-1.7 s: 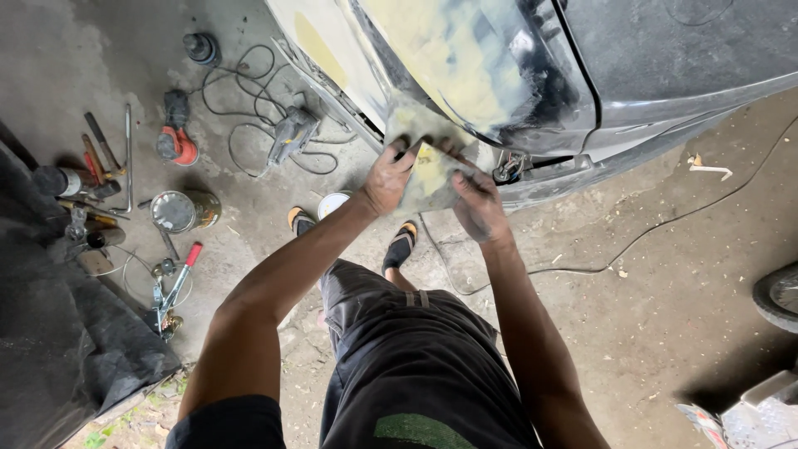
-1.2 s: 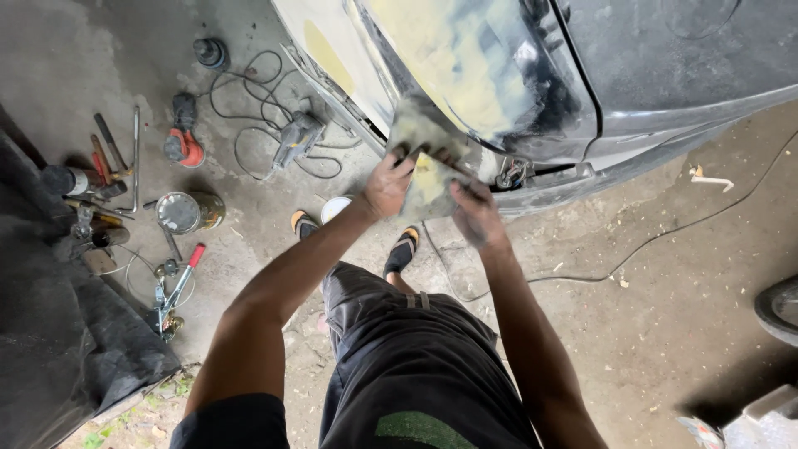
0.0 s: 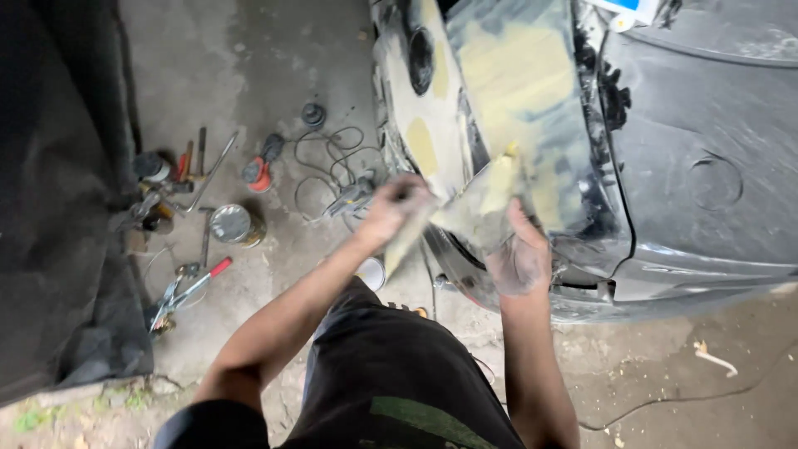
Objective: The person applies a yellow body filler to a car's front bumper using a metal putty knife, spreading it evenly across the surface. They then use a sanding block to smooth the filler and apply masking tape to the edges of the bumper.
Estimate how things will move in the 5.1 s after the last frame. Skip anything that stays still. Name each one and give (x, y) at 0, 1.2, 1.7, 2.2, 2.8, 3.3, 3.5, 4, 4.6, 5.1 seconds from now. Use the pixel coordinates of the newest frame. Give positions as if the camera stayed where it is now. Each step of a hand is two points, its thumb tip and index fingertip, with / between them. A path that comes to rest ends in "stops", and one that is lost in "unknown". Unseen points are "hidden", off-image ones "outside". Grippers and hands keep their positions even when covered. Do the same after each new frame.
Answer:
smaller metal filler spreader: (409, 234) (434, 215) (441, 366) (543, 400) outside outside outside (494, 354) (455, 351) (502, 366)
larger metal filler spreader: (486, 206) (460, 273) (523, 383) outside outside outside outside (489, 381) (502, 348) (533, 363)
left hand: (422, 191)/(423, 189) (470, 192)/(453, 189) (474, 374)/(472, 330) (531, 393)/(551, 394) outside outside outside (471, 365)/(507, 364) (451, 343)/(487, 339) (474, 376)/(509, 366)
right hand: (512, 201)/(500, 178) (474, 300)/(471, 304) (533, 430)/(522, 423) outside outside outside outside (458, 408)/(526, 367) (471, 396)/(536, 342) (515, 410)/(568, 353)

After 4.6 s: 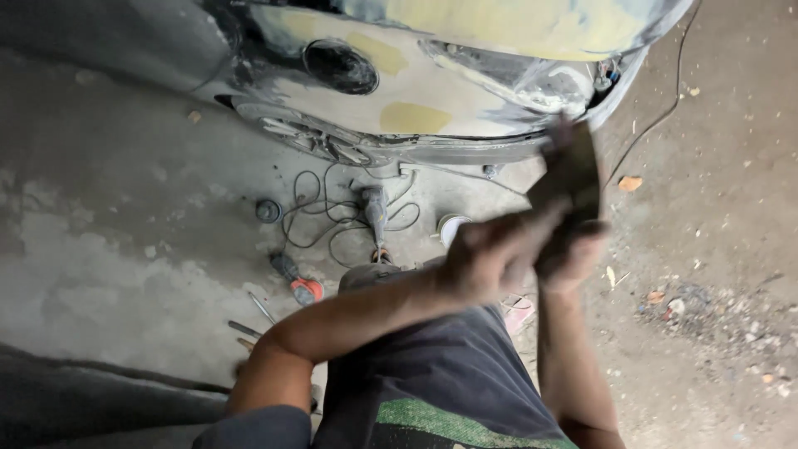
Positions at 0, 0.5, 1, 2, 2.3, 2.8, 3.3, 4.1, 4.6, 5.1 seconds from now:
smaller metal filler spreader: (549, 222) (586, 176) (581, 196) (606, 194) (598, 193) hidden hidden (521, 133) (536, 149) (511, 142)
larger metal filler spreader: (571, 175) (604, 149) (596, 146) (624, 140) (616, 144) (589, 146) (569, 147) (558, 174) (562, 159) (547, 168)
left hand: (537, 219)/(555, 188) (579, 206)/(590, 171) (565, 203)/(588, 165) (598, 223)/(632, 180) (592, 221)/(610, 186) (585, 173)/(591, 131) (584, 204)/(591, 168) (534, 140)/(532, 108) (549, 174)/(544, 136) (520, 155)/(516, 134)
right hand: (605, 238)/(583, 131) (642, 199)/(612, 102) (636, 182)/(602, 99) (671, 161)/(636, 80) (653, 178)/(611, 96) (586, 152)/(582, 145) (666, 140)/(566, 104) (540, 168)/(548, 130) (557, 172)/(543, 139) (560, 163)/(547, 154)

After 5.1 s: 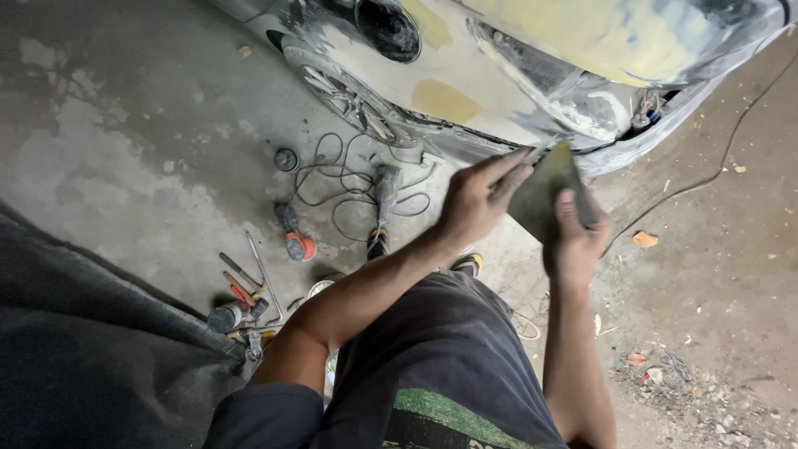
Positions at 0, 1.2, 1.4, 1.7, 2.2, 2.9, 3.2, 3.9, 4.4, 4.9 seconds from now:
smaller metal filler spreader: (521, 162) (443, 148) (388, 83) (402, 88) (425, 96) (455, 106) (475, 179) (488, 16) (483, 108) outside
larger metal filler spreader: (549, 197) (588, 221) (575, 221) (564, 224) (583, 248) (545, 234) (531, 208) (555, 241) (551, 235) (558, 237)
left hand: (526, 177)/(529, 156) (444, 157)/(446, 148) (385, 102)/(391, 71) unknown
right hand: (562, 195)/(553, 183) (622, 221)/(601, 225) (611, 218)/(593, 223) (603, 225)/(581, 243) (628, 258)/(612, 262) (575, 228)/(567, 216) (558, 207)/(549, 198) (582, 242)/(575, 233) stops

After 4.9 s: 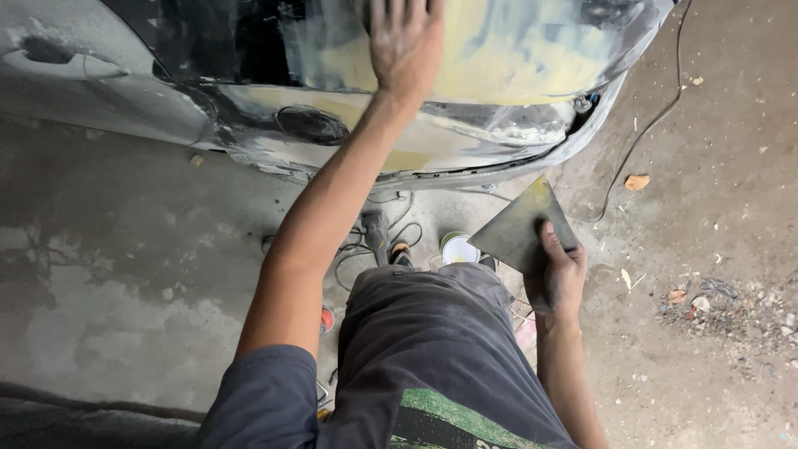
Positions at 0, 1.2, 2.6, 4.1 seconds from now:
smaller metal filler spreader: (380, 12) (388, 17) (498, 48) hidden
larger metal filler spreader: (526, 231) (527, 233) (521, 222) (293, 330)
left hand: (438, 21)/outside outside (468, 4)/(462, 2) (260, 379)/(230, 374)
right hand: (550, 226)/(541, 217) (552, 227)/(545, 217) (546, 220)/(540, 205) (301, 340)/(292, 297)

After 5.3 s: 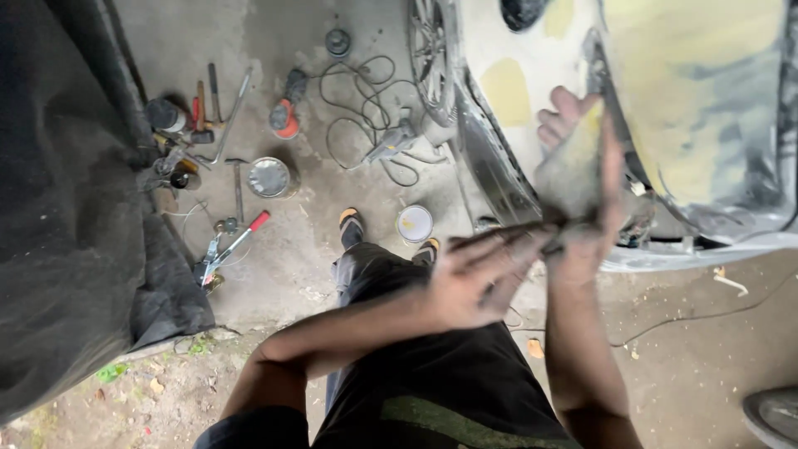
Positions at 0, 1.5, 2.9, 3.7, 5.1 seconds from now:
smaller metal filler spreader: (524, 237) (559, 207) (510, 203) (541, 235) (470, 239)
larger metal filler spreader: (576, 168) (592, 237) (535, 203) (556, 188) (538, 198)
left hand: (512, 240)/(527, 214) (588, 238)/(599, 213) (525, 215)/(531, 196) (535, 237)/(545, 208) (511, 179)/(517, 170)
right hand: (566, 238)/(563, 119) (627, 242)/(609, 196) (539, 214)/(524, 184) (581, 204)/(553, 163) (545, 200)/(549, 186)

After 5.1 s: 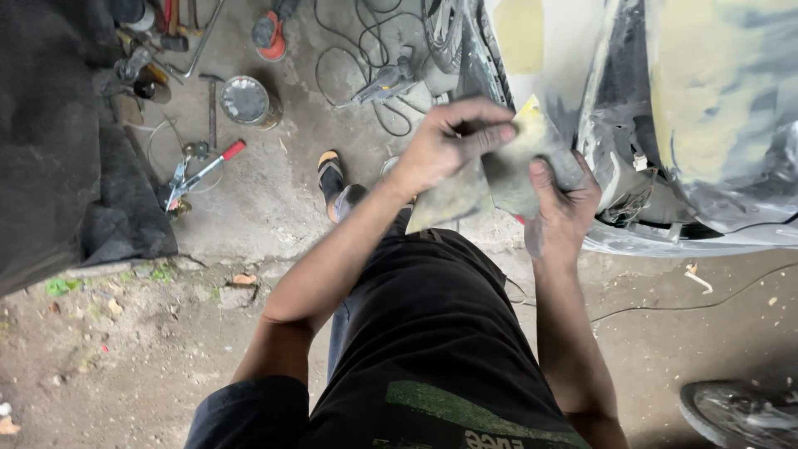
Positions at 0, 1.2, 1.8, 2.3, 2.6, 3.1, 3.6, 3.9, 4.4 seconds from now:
smaller metal filler spreader: (449, 200) (459, 186) (485, 242) (473, 247) (481, 254) (471, 205) (489, 170) (511, 186) (515, 202)
larger metal filler spreader: (530, 160) (514, 188) (550, 249) (587, 314) (627, 312) (606, 285) (530, 183) (553, 189) (557, 204)
left hand: (503, 134)/(511, 124) (516, 155)/(504, 164) (554, 222)/(541, 222) (539, 244)/(516, 239) (547, 263)/(539, 257) (538, 193)/(516, 191) (509, 112)/(505, 120) (468, 85)/(448, 67) (512, 39)/(496, 25)
right hand: (537, 163)/(545, 147) (458, 354)/(455, 347) (535, 326)/(520, 303) (603, 334)/(603, 327) (628, 327)/(627, 323) (637, 303)/(628, 292) (555, 179)/(559, 203) (586, 181)/(589, 201) (596, 199)/(594, 203)

